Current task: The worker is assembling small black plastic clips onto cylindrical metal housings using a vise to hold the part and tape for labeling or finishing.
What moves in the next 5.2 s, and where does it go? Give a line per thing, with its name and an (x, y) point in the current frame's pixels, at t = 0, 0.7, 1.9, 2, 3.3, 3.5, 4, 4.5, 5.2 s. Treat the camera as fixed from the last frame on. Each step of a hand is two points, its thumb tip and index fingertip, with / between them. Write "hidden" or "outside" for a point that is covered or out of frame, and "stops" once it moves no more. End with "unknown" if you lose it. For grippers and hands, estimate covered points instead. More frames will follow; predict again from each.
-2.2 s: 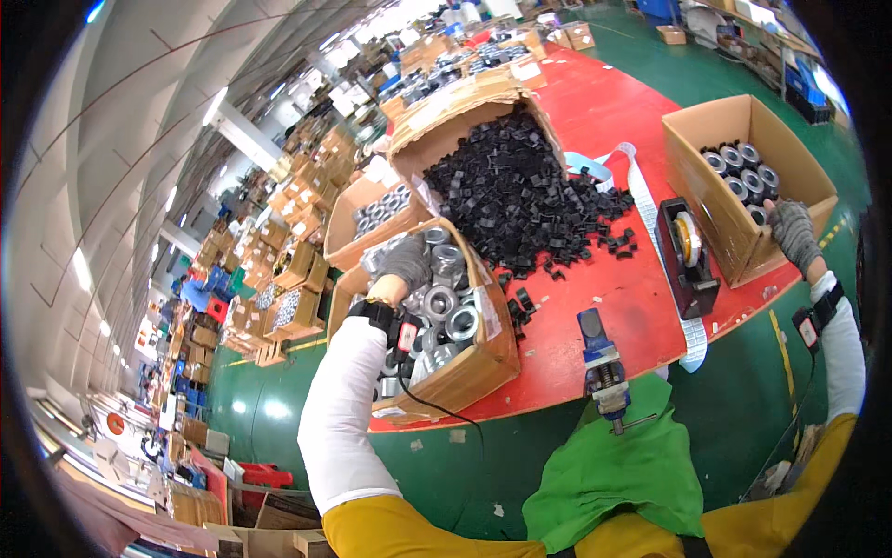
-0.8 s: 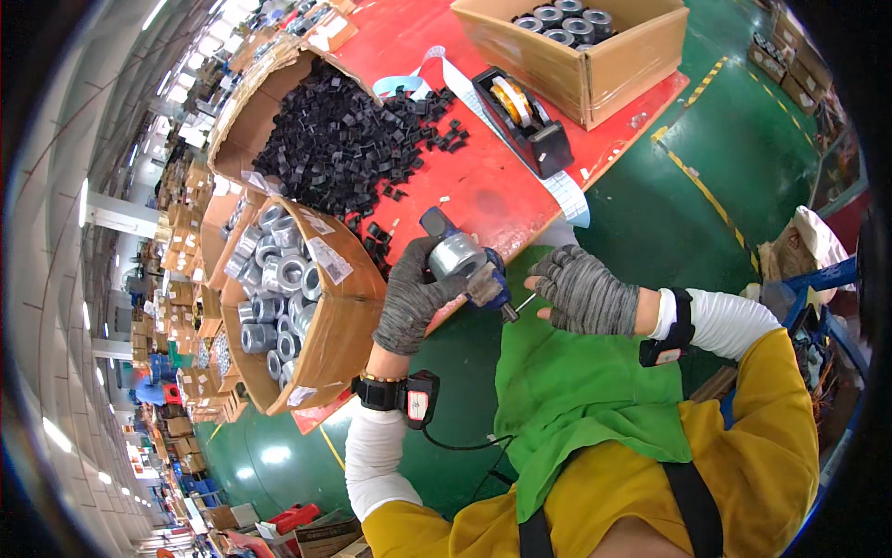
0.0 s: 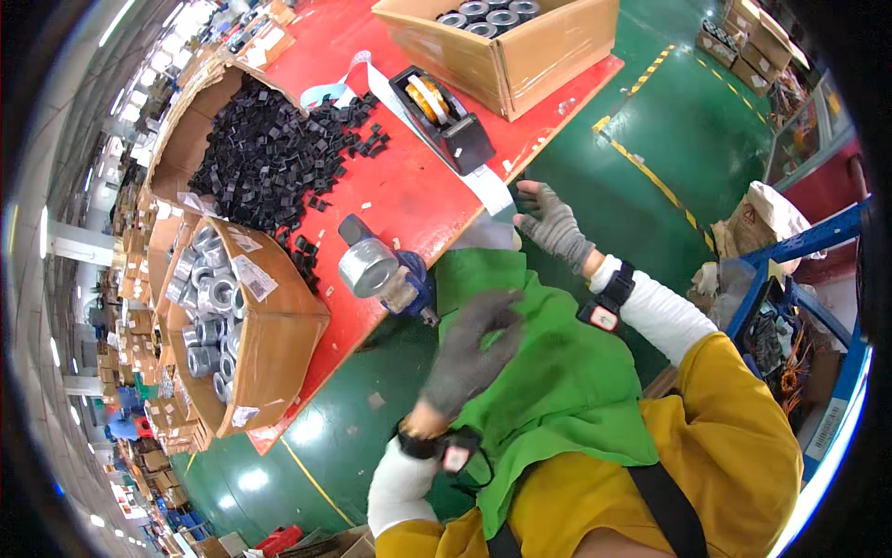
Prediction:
long strip of white labels: (489, 191) (494, 203) (523, 209) (523, 208) (520, 202) (517, 201) (507, 193) stops
left hand: (515, 332)/(505, 292) (514, 220)/(494, 213) (557, 265)/(554, 247) (557, 265)/(554, 246) (556, 264)/(553, 241) (563, 299)/(549, 272) (325, 260)/(321, 245) (318, 214)/(299, 203) (323, 242)/(312, 237)
right hand: (520, 215)/(524, 191) (449, 161)/(476, 117) (563, 239)/(561, 221) (562, 242)/(561, 223) (566, 241)/(570, 229) (582, 244)/(590, 236) (564, 253)/(569, 241) (581, 251)/(586, 241) (561, 261)/(565, 252)

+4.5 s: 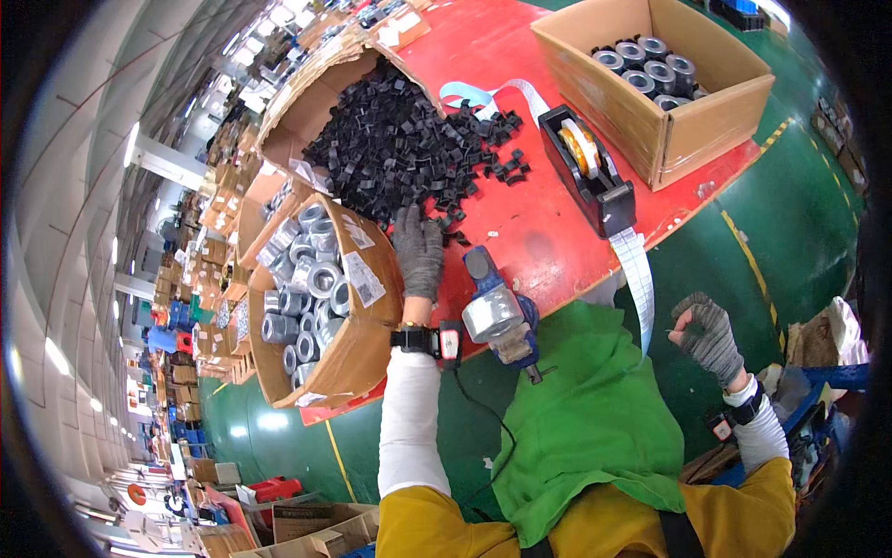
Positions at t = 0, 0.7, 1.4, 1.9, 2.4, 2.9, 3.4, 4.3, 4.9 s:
black plastic clip: hidden (425, 255) (435, 334) (524, 387) (532, 383) (528, 374) (498, 359) (472, 316) (472, 316)
small white label: hidden hidden (623, 306) (535, 409) (543, 395) hidden hidden hidden hidden
left hand: (432, 224)/(414, 206) (432, 254)/(421, 244) (426, 321)/(424, 309) (516, 384)/(509, 370) (525, 380)/(515, 371) (527, 381)/(518, 374) (495, 368)/(483, 369) (493, 391)/(514, 414) (571, 212)/(617, 216)
right hand: (675, 338)/(683, 330) (655, 343)/(662, 336) (630, 317)/(639, 315) (551, 423)/(554, 404) (552, 406)/(558, 390) (545, 397)/(552, 364) (519, 365)/(519, 346) (613, 166)/(616, 155) (627, 212)/(633, 206)

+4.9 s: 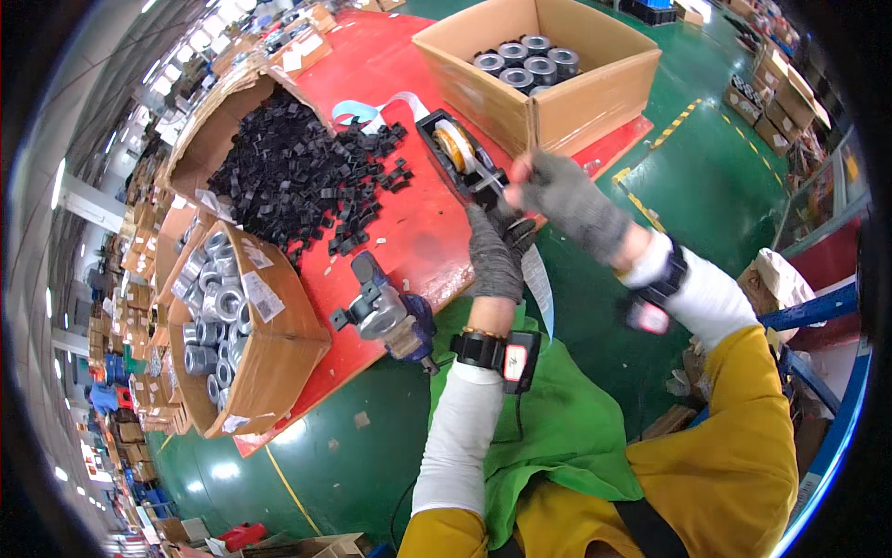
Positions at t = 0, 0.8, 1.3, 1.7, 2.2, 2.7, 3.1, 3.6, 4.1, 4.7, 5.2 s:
piece of clear tape: (488, 181) (560, 257) (566, 280) (442, 375) (426, 377) (432, 384) hidden hidden hidden (374, 303) (380, 301)
left hand: (463, 205)/(511, 205) (479, 177)/(521, 192) (527, 199)/(531, 198) (310, 284)/(375, 241) (309, 294)/(372, 273) (297, 299)/(372, 260) (411, 373)/(419, 367) (465, 376)/(468, 379) (458, 370)/(465, 377) (347, 282)/(363, 275) (354, 276)/(358, 268)
right hand: (510, 194)/(517, 188) (593, 305)/(602, 294) (590, 314)/(599, 304) (524, 439)/(516, 414) (479, 429)/(474, 408) (480, 418)/(477, 401) (483, 412)/(481, 400) (482, 385)/(486, 374) (413, 349)/(402, 337) (426, 311)/(388, 318) (469, 324)/(442, 337)

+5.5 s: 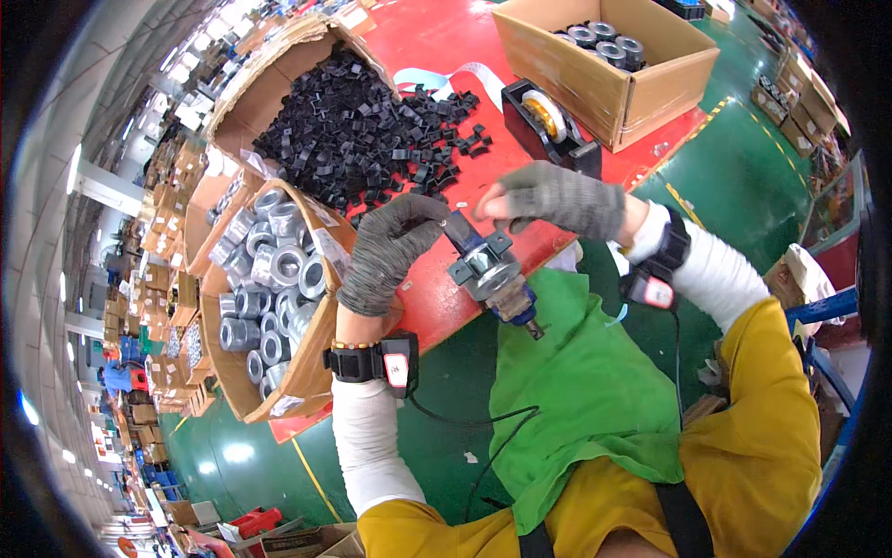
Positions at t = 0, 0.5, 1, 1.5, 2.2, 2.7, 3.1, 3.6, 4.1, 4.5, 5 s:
piece of clear tape: (467, 219) (463, 244) (477, 264) (494, 285) (477, 264) (473, 259) (473, 259) (473, 259) (473, 259) (473, 259) (458, 269)
left hand: (438, 229)/(439, 212) (405, 207)/(406, 183) (439, 253)/(443, 233) (484, 305)/(498, 322) (512, 307)/(518, 320) (495, 331)/(498, 331) (510, 298)/(503, 281) (514, 298)/(510, 296) (472, 321)/(475, 314) (474, 294)/(442, 256) (476, 288)/(456, 270)
right hand: (499, 211)/(487, 219) (456, 242)/(455, 234) (508, 301)/(505, 293) (524, 322)/(521, 317) (513, 317)/(507, 289) (531, 311)/(523, 294) (539, 323)/(533, 306) (526, 304)/(513, 288) (538, 273)/(505, 268) (580, 274)/(557, 288) (523, 357)/(522, 334)

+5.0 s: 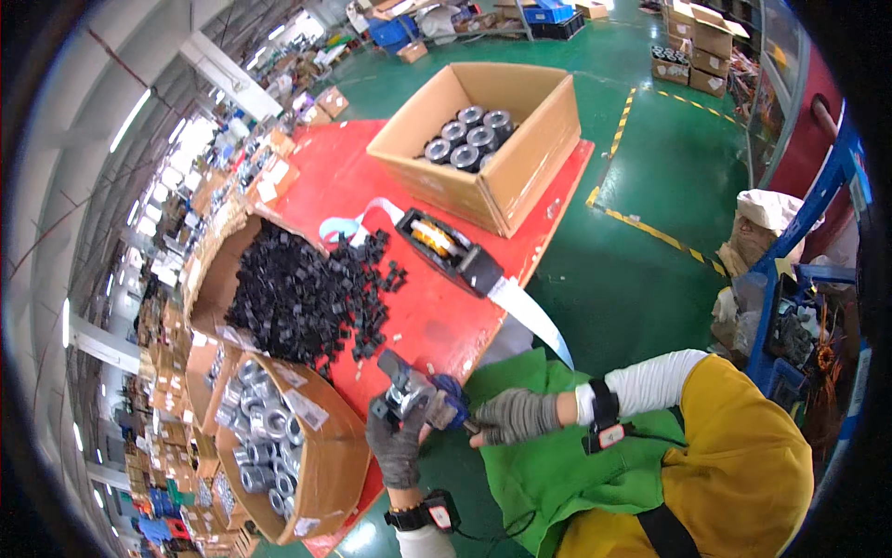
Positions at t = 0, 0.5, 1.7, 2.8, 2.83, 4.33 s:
cylindrical metal housing: (411, 396) (427, 362) (510, 148) (511, 139) (516, 139) hidden
cylindrical metal housing: hidden hidden hidden (255, 436) (252, 433) (416, 417)
black plastic clip: (392, 396) (405, 366) hidden hidden hidden hidden
piece of clear tape: (397, 396) (418, 378) hidden hidden hidden hidden
left hand: (420, 405)/(401, 396) (445, 386)/(414, 365) (409, 455)/(403, 452) (264, 439)/(252, 422) (258, 442)/(247, 426) (426, 436)/(399, 411)
right hand: (480, 446)/(480, 425) (456, 399)/(411, 343) (508, 133)/(511, 134) (523, 137)/(515, 138) (523, 137)/(515, 137) (434, 375)/(452, 405)

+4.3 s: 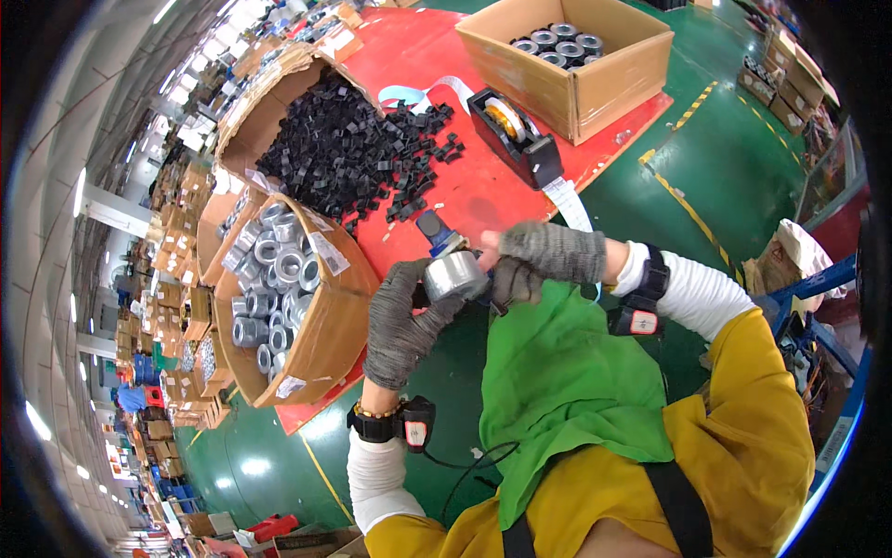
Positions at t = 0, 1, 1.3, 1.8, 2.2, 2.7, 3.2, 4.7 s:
cylindrical metal housing: (454, 278) (449, 256) (454, 253) (461, 258) stops
long strip of white labels: (570, 206) (570, 206) (570, 206) (577, 215) (570, 223) (572, 218) (571, 215) (567, 182)
left hand: (458, 303)/(437, 269) (458, 268)/(434, 253) (463, 268)/(440, 252) (525, 329)/(518, 293) (597, 273)/(586, 258) (589, 270)/(585, 264) (589, 270)/(584, 260) (409, 246)/(419, 215)
right hand: (489, 236)/(494, 276) (517, 320)/(525, 301) (504, 319)/(508, 308) (594, 278)/(594, 272) (616, 265)/(618, 252) (602, 263)/(605, 249) (603, 265)/(606, 252) (442, 240)/(449, 235)

